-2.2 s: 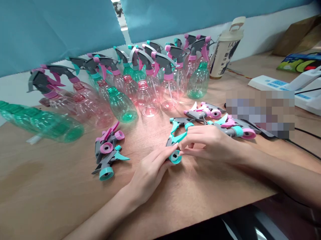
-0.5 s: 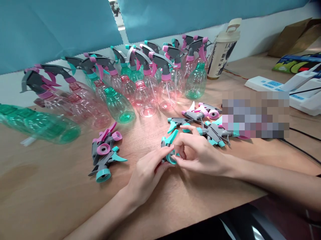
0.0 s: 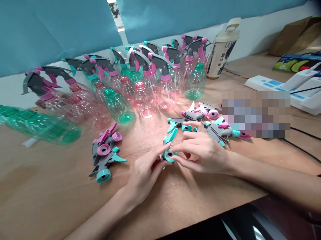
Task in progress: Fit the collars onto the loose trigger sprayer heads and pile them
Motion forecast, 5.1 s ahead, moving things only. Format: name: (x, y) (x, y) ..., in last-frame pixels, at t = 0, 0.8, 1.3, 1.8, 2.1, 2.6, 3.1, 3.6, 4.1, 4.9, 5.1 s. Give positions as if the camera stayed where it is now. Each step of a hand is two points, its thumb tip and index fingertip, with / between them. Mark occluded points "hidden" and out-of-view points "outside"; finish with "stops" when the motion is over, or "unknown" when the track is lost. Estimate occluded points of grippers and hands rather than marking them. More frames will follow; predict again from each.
small white gasket ring: hidden hidden hidden hidden hidden hidden hidden hidden (172, 152) (174, 148) (174, 145)
left hand: (166, 160)/(170, 145) (169, 163)/(175, 147) (171, 164)/(178, 152) (172, 165)/(180, 156) (171, 166)/(181, 155) (171, 165)/(180, 155) (172, 166)/(180, 156) (170, 165)/(177, 155) (167, 161)/(170, 149) stops
right hand: (175, 157)/(173, 156) (174, 170)/(171, 161) (177, 163)/(169, 163) (179, 166)/(172, 164) (183, 161)/(177, 163) (180, 160)/(180, 166) (179, 160)/(182, 166) (183, 159)/(181, 165) (179, 153)/(175, 155) (177, 152)/(173, 149) (178, 149)/(172, 142)

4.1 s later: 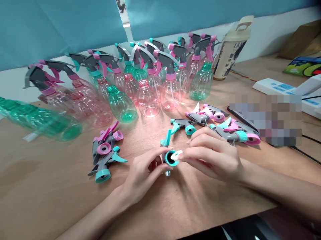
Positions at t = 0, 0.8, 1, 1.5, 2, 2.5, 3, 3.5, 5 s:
small white gasket ring: (176, 156) (178, 152) (177, 149) (175, 159) (173, 161) (172, 158) (173, 161) stops
right hand: (183, 158)/(179, 160) (181, 156)/(177, 153) (182, 153)/(175, 146) (179, 161)/(178, 157) (180, 156)/(172, 157) (185, 161)/(178, 152) (183, 163)/(173, 151) (180, 166)/(171, 150) (181, 162)/(174, 150)

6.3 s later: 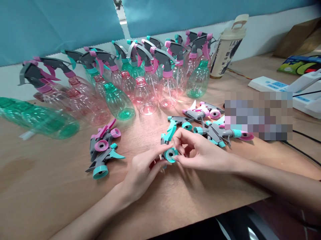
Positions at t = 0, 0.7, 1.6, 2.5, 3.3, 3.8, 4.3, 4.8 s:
teal and grey trigger sprayer head: (168, 147) (170, 148) (168, 147) (85, 160) (77, 164) stops
teal and grey trigger sprayer head: (179, 122) (179, 122) (179, 122) (179, 122) (180, 124) (173, 130) (165, 143) (160, 144)
small white gasket ring: hidden hidden hidden hidden hidden hidden (167, 143) (156, 144)
left hand: (167, 159)/(172, 147) (169, 163)/(176, 151) (167, 161)/(172, 148) (94, 173)/(102, 159) (175, 132)/(185, 128) (179, 131)/(182, 129) (173, 146)/(169, 137) (162, 146)/(159, 137)
right hand: (178, 160)/(179, 151) (178, 161)/(180, 153) (180, 159)/(181, 156) (161, 167)/(158, 165) (204, 144)/(200, 133) (200, 142)/(195, 130) (195, 134)/(190, 128) (166, 144)/(162, 145)

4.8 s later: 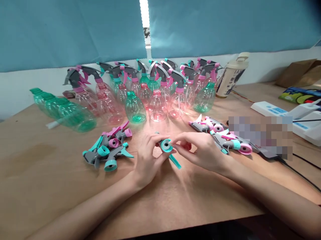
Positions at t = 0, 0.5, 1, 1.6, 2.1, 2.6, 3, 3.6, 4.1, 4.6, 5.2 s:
teal and grey trigger sprayer head: (167, 148) (165, 146) (165, 146) (168, 147) (169, 148) (170, 149) (168, 147) (167, 147) (171, 152) (173, 154) (173, 155)
small white gasket ring: (167, 145) (166, 143) (165, 143) (168, 144) (169, 145) (170, 141) (171, 139) (173, 134) (172, 146) (172, 148) (172, 150)
left hand: (171, 148)/(169, 139) (167, 147)/(167, 138) (166, 147)/(166, 137) (167, 147)/(170, 137) (167, 148)/(172, 140) (164, 149)/(172, 144) (164, 148)/(173, 139) (172, 145)/(171, 136) (177, 151)/(174, 142) stops
right hand: (175, 145)/(172, 146) (171, 152)/(169, 144) (169, 157)/(167, 142) (171, 152)/(168, 143) (172, 152)/(171, 144) (173, 152)/(168, 145) (173, 150)/(174, 153) (183, 138)/(175, 134) (175, 148)/(173, 144) (178, 147)/(177, 142) (180, 153)/(177, 149)

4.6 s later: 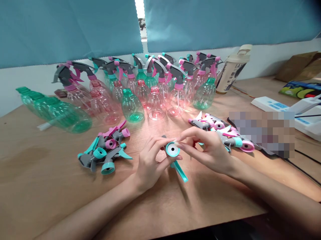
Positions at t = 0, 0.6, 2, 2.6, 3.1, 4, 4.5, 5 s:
teal and grey trigger sprayer head: (173, 154) (173, 155) (176, 158) (176, 167) (178, 169) (182, 168) (155, 143) (141, 141)
small white gasket ring: (173, 149) (172, 151) (176, 154) hidden hidden (182, 163) (160, 137) hidden
left hand: (179, 154)/(176, 143) (177, 152)/(175, 144) (180, 158)/(180, 143) (182, 166)/(184, 148) (185, 169)/(186, 150) (187, 168)/(189, 152) (166, 145)/(164, 135) (149, 141)/(148, 138)
right hand: (179, 148)/(177, 143) (180, 154)/(177, 150) (190, 151)/(193, 157) (184, 160)/(187, 163) (190, 160)/(192, 167) (190, 171)/(184, 164) (216, 145)/(211, 137) (202, 147)/(200, 140)

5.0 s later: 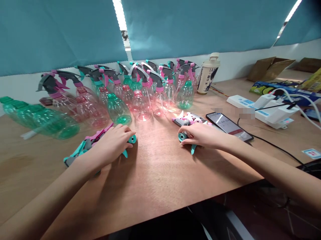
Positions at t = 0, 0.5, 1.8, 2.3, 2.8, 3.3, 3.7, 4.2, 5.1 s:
teal and grey trigger sprayer head: (188, 139) (171, 142) (191, 140) (181, 137) stops
pink and grey trigger sprayer head: (181, 121) (181, 121) (185, 118) (185, 118) (170, 128) (164, 148) (160, 143) (159, 144) (156, 144)
left hand: (135, 142)/(134, 139) (161, 146)/(160, 133) (190, 121)/(181, 114) (190, 121)/(183, 120) (172, 133)/(169, 131) (163, 155)/(165, 149) (158, 150)/(160, 143) (159, 150)/(161, 145) (158, 151)/(156, 134)
right hand: (182, 143)/(181, 137) (169, 151)/(168, 137) (184, 143)/(187, 136) (187, 142)/(192, 119) (181, 136)/(182, 118) (178, 137)/(179, 125) (183, 139)/(186, 120) (188, 131)/(186, 124) (172, 135)/(174, 124)

